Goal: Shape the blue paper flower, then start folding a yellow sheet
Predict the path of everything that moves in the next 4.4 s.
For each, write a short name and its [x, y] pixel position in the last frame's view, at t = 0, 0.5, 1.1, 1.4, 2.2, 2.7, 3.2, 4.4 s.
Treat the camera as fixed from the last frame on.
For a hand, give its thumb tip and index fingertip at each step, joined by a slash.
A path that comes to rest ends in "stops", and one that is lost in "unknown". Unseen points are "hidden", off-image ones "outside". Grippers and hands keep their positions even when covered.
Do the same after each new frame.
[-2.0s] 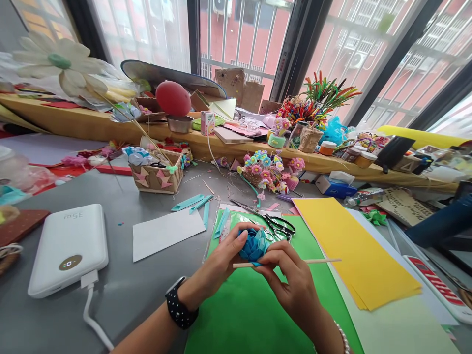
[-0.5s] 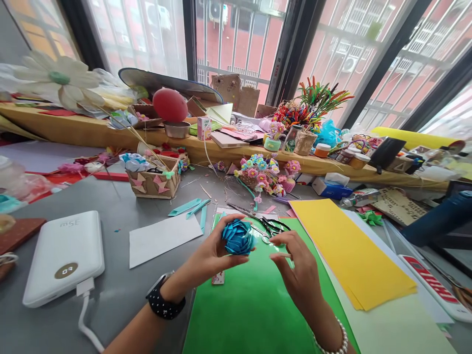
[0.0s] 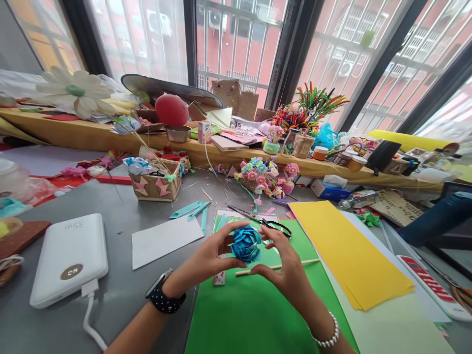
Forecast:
blue paper flower: [246, 244] [250, 251] [249, 247] [265, 238] [334, 223] [403, 247] [422, 241] [422, 241]
wooden stick: [277, 267] [277, 267] [277, 267] [277, 267] [277, 267] [277, 267] [277, 267] [279, 250]
small pink patterned ruler: [221, 271] [221, 271] [221, 271] [221, 271] [221, 271] [221, 271] [221, 271] [220, 240]
teal pen-shaped craft knife: [221, 223] [221, 223] [221, 223] [221, 223] [221, 223] [221, 223] [221, 223] [216, 232]
left hand: [246, 266]/[249, 226] [249, 270]/[256, 237] [249, 266]/[253, 231] [245, 258]/[247, 228] [241, 240]/[240, 229] [245, 243]/[246, 233] [241, 239]/[243, 232] [234, 306]/[240, 259]
right hand: [251, 267]/[260, 227] [255, 263]/[253, 240] [255, 259]/[256, 233] [259, 251]/[267, 225] [325, 225]/[333, 215] [396, 244]/[411, 237] [305, 229]/[304, 214] [265, 245]/[261, 245]

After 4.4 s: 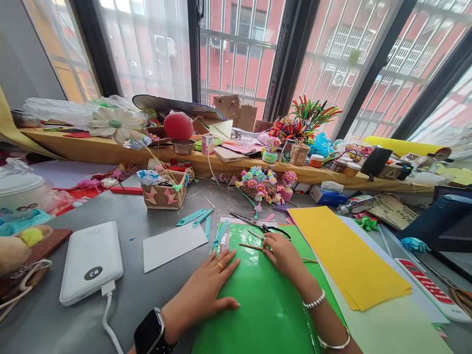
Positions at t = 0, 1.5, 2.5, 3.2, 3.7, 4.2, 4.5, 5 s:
wooden stick: [279, 253] hidden [315, 256] stops
green plastic-wrapped pack of colored paper: [254, 293] [259, 298] [252, 292] [254, 288] [256, 284] [253, 284] [254, 285] [254, 280]
black-handled scissors: [266, 229] hidden [298, 226] stops
small pink patterned ruler: [224, 243] [185, 251] stops
teal pen-shaped craft knife: [221, 235] [207, 229] [200, 236] stops
left hand: [238, 307]/[242, 262] [250, 234]/[242, 226] [239, 237]/[236, 234] [240, 236]/[239, 236] [242, 252]/[238, 236] [251, 250]/[241, 235] [251, 252]/[242, 237] [242, 240]/[241, 242]

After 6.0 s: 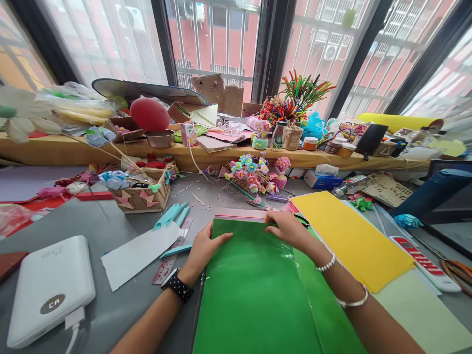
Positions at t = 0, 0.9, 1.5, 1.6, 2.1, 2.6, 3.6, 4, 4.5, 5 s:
green plastic-wrapped pack of colored paper: [254, 287] [256, 291] [257, 292] [256, 292] [257, 293] [255, 294] [254, 294] [252, 295] stops
left hand: [233, 233]/[227, 225] [234, 234]/[229, 225] [234, 234]/[229, 224] [234, 234]/[230, 224] [234, 235]/[230, 225] [235, 235]/[230, 225] [234, 236]/[229, 227] [234, 234]/[229, 226] [219, 221]/[227, 225] [227, 228]/[223, 214]
right hand: [266, 229]/[265, 228] [262, 225]/[268, 228] [263, 225]/[272, 225] [264, 225]/[273, 224] [260, 221]/[266, 225] [256, 239]/[270, 227] [246, 239]/[251, 232] [242, 235]/[250, 234] [243, 232]/[245, 230] [253, 240]/[252, 236]

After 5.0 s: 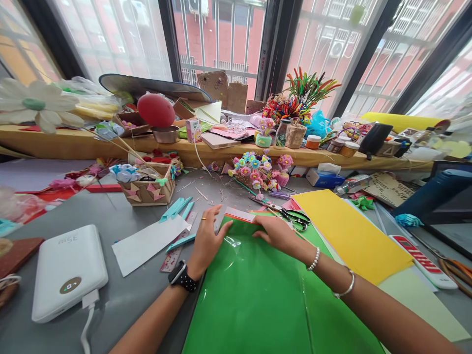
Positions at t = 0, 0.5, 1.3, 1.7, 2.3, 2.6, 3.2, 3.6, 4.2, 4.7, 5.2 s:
left hand: [230, 221]/[227, 208] [242, 237]/[242, 237] [240, 238]/[243, 237] [240, 237]/[244, 235] [241, 238]/[244, 235] [243, 239]/[245, 236] [241, 238]/[244, 237] stops
right hand: [255, 234]/[254, 230] [255, 238]/[255, 242] [258, 226]/[255, 229] stops

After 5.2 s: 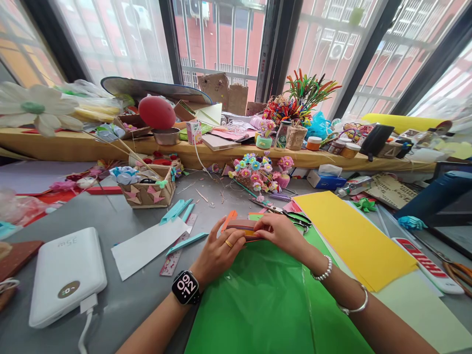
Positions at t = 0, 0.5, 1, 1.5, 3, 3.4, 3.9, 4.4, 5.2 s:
green plastic-wrapped pack of colored paper: [254, 292] [254, 290] [254, 287] [255, 280] [256, 274] [257, 279] [256, 282] [256, 283] [248, 277]
yellow paper sheet: hidden hidden hidden hidden hidden hidden [253, 235] [250, 234] [239, 214]
left hand: [242, 243]/[246, 242] [242, 243]/[246, 240] [244, 243]/[246, 239] [243, 243]/[245, 239] [237, 241]/[244, 243] [238, 241]/[245, 243] [238, 241]/[245, 243] [240, 242]/[245, 242] [234, 222]/[235, 220]
right hand: [257, 233]/[254, 234] [257, 234]/[254, 236] [258, 232]/[252, 233] [258, 233]/[253, 236] [255, 230]/[250, 234] [256, 229]/[250, 233] [256, 230]/[250, 233] [253, 231]/[250, 237] [244, 210]/[243, 215]

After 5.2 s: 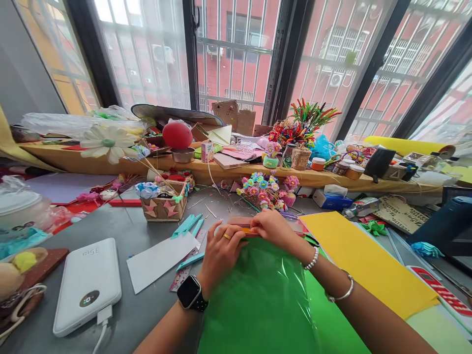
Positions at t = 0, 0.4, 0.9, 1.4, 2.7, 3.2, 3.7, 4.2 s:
green plastic-wrapped pack of colored paper: [258, 297] [253, 282] [263, 247] [261, 258] [262, 238] stops
yellow paper sheet: [249, 231] [247, 195] [256, 160] [300, 99] [273, 305] [255, 302] [244, 296] [247, 295]
left hand: [245, 238]/[246, 236] [239, 233]/[220, 211] [241, 232]/[239, 225] [241, 238]/[241, 235] [222, 287]/[213, 291] [203, 276]/[193, 294] [213, 296]/[191, 319] [251, 245]/[242, 249]
right hand: [254, 227]/[253, 232] [263, 199]/[259, 202] [269, 157]/[267, 159] outside [322, 255]/[315, 254] [310, 277]/[300, 260] [253, 270]/[259, 236] [264, 264]/[266, 236]

